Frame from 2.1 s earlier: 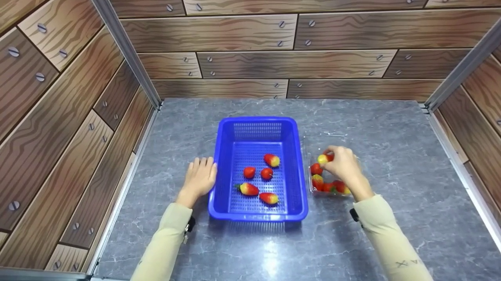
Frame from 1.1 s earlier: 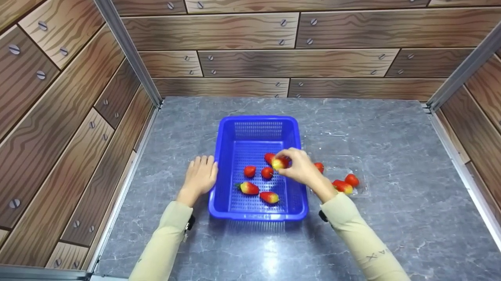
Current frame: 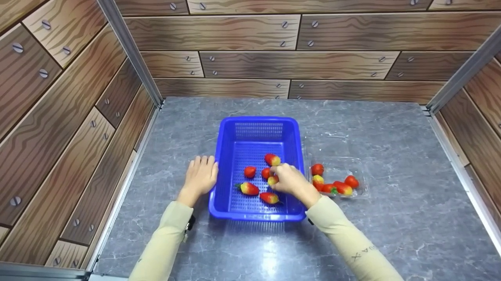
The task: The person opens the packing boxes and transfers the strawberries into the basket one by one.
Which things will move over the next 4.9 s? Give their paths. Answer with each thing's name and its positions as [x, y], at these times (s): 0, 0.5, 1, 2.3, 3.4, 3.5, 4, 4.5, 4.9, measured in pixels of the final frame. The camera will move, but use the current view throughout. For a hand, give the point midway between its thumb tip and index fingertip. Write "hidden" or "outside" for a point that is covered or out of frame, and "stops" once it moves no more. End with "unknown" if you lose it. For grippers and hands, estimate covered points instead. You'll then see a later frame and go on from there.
right hand: [279, 184] [281, 188] [280, 188] [280, 179] [315, 161] [321, 162] [347, 174] [349, 182] [346, 183]

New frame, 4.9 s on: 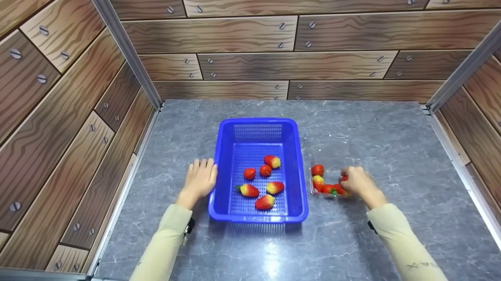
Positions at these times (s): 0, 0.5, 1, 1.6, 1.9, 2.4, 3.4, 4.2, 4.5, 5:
small red strawberry: [344, 178] [345, 178] [346, 173] [340, 162] [335, 160] [322, 156] [278, 156] [263, 161] [260, 163] [258, 169]
right hand: [346, 184] [347, 182] [348, 175] [343, 165] [337, 163] [325, 158] [282, 160] [268, 164] [265, 165] [264, 173]

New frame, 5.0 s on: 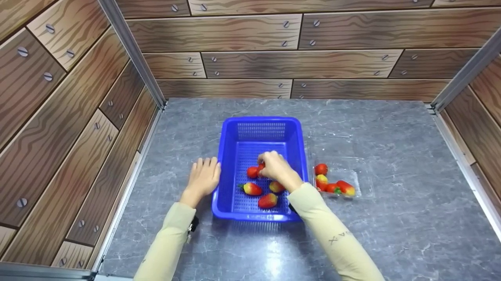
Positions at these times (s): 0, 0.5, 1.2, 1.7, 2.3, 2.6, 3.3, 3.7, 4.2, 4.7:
small red strawberry: [261, 168] [261, 176] stops
right hand: [267, 172] [269, 179] [269, 179] [267, 176] [270, 168] [274, 159] [304, 146] [327, 153] [344, 175] [347, 190]

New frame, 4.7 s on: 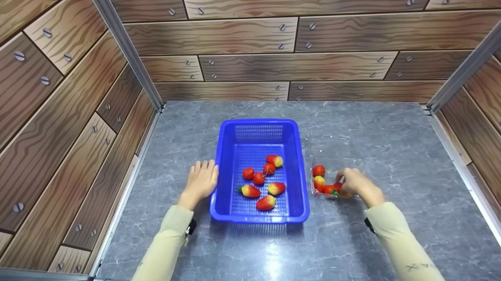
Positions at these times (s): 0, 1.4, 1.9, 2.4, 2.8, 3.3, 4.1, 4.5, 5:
large red and yellow strawberry: [340, 187] [342, 178] [344, 172] [340, 165] [331, 158] [316, 153] [287, 150] [275, 147] [259, 150]
right hand: [345, 191] [346, 185] [348, 178] [343, 172] [335, 164] [321, 158] [293, 154] [279, 152] [264, 154]

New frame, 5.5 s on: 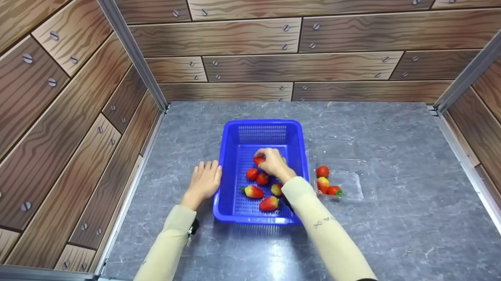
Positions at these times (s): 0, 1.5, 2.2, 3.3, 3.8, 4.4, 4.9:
right hand: [266, 164] [269, 159] [278, 146] [322, 147] [335, 166] [339, 185] [339, 194]

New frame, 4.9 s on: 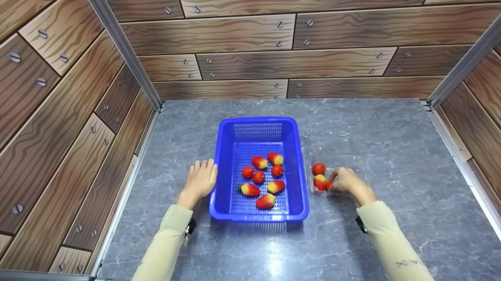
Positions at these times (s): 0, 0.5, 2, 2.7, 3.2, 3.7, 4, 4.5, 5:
small red strawberry with green stem: [330, 185] [331, 184] [334, 167] [313, 150] [285, 143] [265, 142] [260, 140] [248, 144] [242, 151]
right hand: [335, 190] [337, 189] [337, 173] [317, 156] [289, 148] [271, 146] [265, 145] [254, 147] [249, 155]

